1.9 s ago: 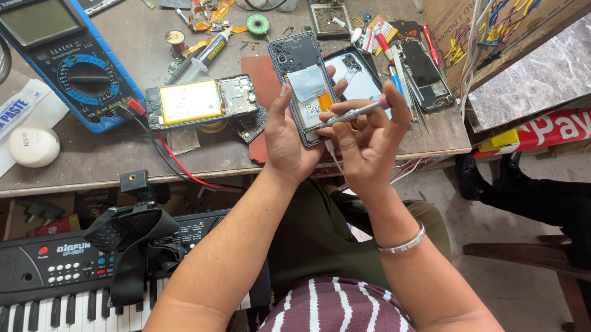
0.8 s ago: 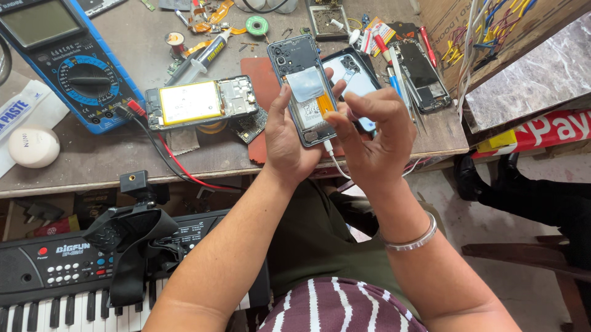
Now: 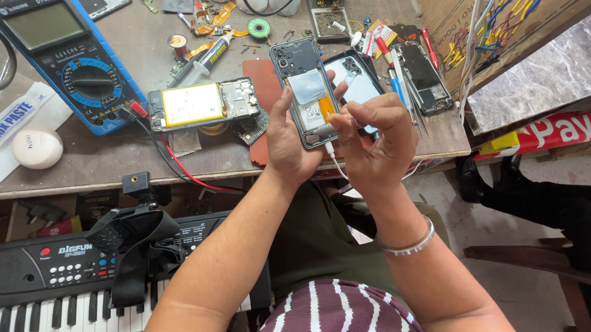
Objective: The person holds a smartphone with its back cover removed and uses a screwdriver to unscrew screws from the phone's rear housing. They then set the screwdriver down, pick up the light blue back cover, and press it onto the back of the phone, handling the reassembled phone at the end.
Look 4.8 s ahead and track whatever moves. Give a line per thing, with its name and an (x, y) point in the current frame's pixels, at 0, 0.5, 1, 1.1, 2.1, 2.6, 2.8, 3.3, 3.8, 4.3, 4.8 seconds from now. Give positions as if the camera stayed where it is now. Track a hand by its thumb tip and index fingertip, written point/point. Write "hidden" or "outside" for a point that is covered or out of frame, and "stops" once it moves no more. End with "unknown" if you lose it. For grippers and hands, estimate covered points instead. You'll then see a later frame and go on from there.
silver screwdriver with pink cap: (337, 120) (339, 112) (431, 85) (432, 86) (421, 87) (422, 101) (398, 120) (360, 130) (359, 131) (357, 131) (339, 133)
right hand: (330, 116)/(353, 99) (331, 120)/(357, 86) (406, 93)/(481, 71) (416, 87)/(490, 68) (399, 87)/(462, 60) (402, 106)/(474, 88) (374, 129)/(444, 105) (341, 141)/(399, 107) (340, 143)/(398, 108) (337, 143)/(394, 108) (326, 145)/(359, 105)

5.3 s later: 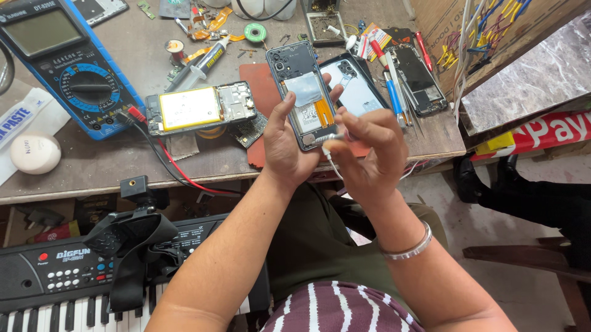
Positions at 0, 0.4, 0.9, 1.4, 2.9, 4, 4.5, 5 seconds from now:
silver screwdriver with pink cap: (331, 136) (331, 133) (332, 142) (326, 143) (409, 89) (414, 108) (372, 126) (370, 127)
right hand: (325, 143)/(348, 115) (334, 135)/(342, 114) (322, 143)/(348, 130) (328, 136)/(339, 122) (392, 90)/(454, 60) (396, 114)/(464, 95) (352, 136)/(414, 105) (351, 138)/(410, 102)

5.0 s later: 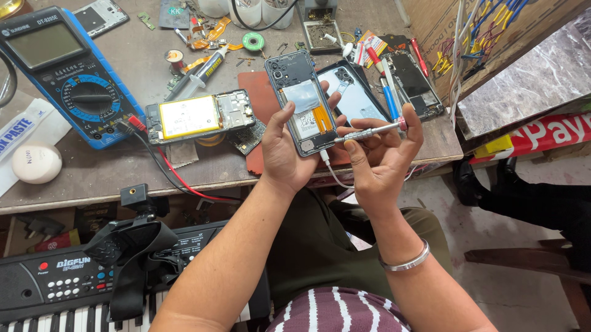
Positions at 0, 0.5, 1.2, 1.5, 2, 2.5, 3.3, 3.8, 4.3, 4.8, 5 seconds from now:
silver screwdriver with pink cap: (368, 133) (356, 135) (342, 134) (343, 135) (342, 135) (411, 106) (406, 98) (411, 99) (397, 120) (388, 122) (387, 122)
right hand: (349, 144)/(406, 108) (341, 148)/(390, 111) (353, 133)/(359, 110) (353, 135)/(365, 113) (348, 129)/(368, 105) (395, 113)/(458, 91) (395, 102)/(447, 76) (400, 104)/(454, 83) (381, 128)/(449, 102) (369, 130)/(426, 101) (368, 130)/(424, 101)

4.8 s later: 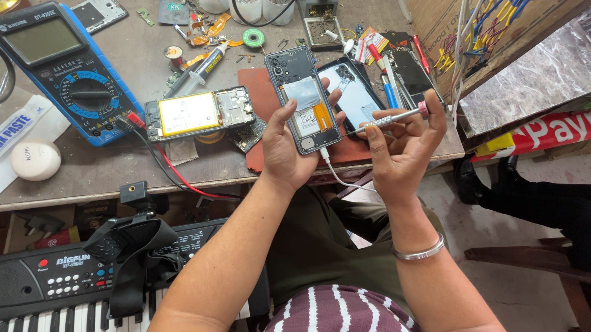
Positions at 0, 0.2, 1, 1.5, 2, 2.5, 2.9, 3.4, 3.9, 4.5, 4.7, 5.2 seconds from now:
smartphone with back cover removed: (303, 101) (302, 101) (303, 101) (303, 101) (304, 101) (303, 101) (305, 107) (308, 114) (317, 117) (335, 128) stops
silver screwdriver with pink cap: (389, 120) (387, 120) (372, 124) (373, 132) (375, 127) (378, 124) (413, 94) (403, 95) (416, 97) (408, 85) (389, 90) (383, 91)
left hand: (291, 100)/(312, 73) (290, 101)/(311, 73) (292, 102)/(311, 75) (292, 101)/(313, 77) (292, 102)/(313, 77) (292, 102)/(313, 76) (298, 108)/(322, 84) (297, 104)/(322, 86) (303, 105)/(334, 83) (328, 119)/(351, 93) (329, 118)/(350, 97) (330, 120)/(344, 94)
right hand: (370, 128)/(428, 99) (369, 127)/(425, 99) (380, 130)/(403, 110) (385, 119)/(409, 106) (392, 122)/(407, 105) (377, 129)/(411, 107) (405, 96)/(459, 76) (395, 97)/(442, 74) (410, 98)/(467, 81) (397, 92)/(467, 76) (381, 97)/(445, 77) (373, 99)/(432, 77)

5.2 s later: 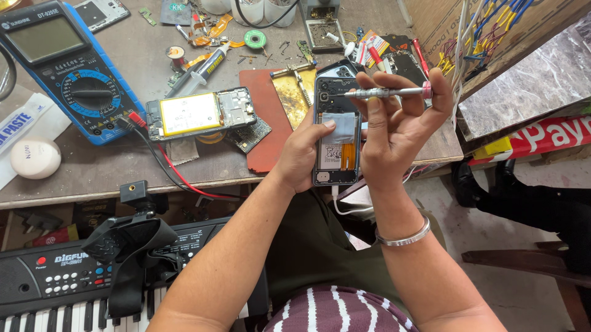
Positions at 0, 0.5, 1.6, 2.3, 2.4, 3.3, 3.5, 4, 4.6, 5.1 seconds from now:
silver screwdriver with pink cap: (383, 93) (390, 88) (387, 83) (387, 85) (388, 85) (387, 86) (387, 87) (363, 80) (366, 77) (366, 73)
right hand: (374, 101)/(432, 80) (384, 94)/(440, 79) (379, 91)/(432, 76) (382, 92)/(437, 77) (381, 92)/(435, 77) (380, 93)/(432, 78) (378, 93)/(433, 77) (372, 73)/(394, 61) (375, 65)/(401, 48) (380, 67)/(399, 47)

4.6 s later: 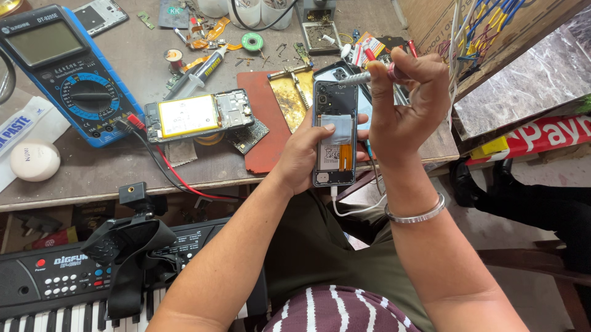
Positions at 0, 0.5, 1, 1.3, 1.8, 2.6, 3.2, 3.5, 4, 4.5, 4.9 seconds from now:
smartphone with back cover removed: (335, 134) (335, 134) (337, 134) (334, 134) (306, 120) (300, 118) (305, 120) (308, 119) (313, 122) (320, 124) (322, 126)
silver screwdriver with pink cap: (362, 78) (362, 74) (369, 70) (370, 71) (442, 81) (419, 64) (403, 52) (356, 66) (353, 69) (379, 57) (362, 81)
left hand: (331, 124)/(342, 98) (331, 124)/(342, 97) (333, 128)/(343, 94) (330, 129)/(340, 98) (297, 114)/(317, 83) (269, 100)/(307, 82) (275, 100)/(313, 86) (279, 100)/(312, 79) (285, 102)/(324, 87) (289, 100)/(332, 90) (313, 117)/(344, 99)
right hand: (371, 66)/(397, 49) (376, 68)/(394, 48) (370, 83)/(401, 56) (361, 81)/(401, 54) (434, 79)/(484, 60) (389, 116)/(398, 98) (409, 65)/(404, 44) (344, 74)/(334, 47) (339, 79)/(328, 52) (346, 58)/(382, 15) (332, 85)/(367, 50)

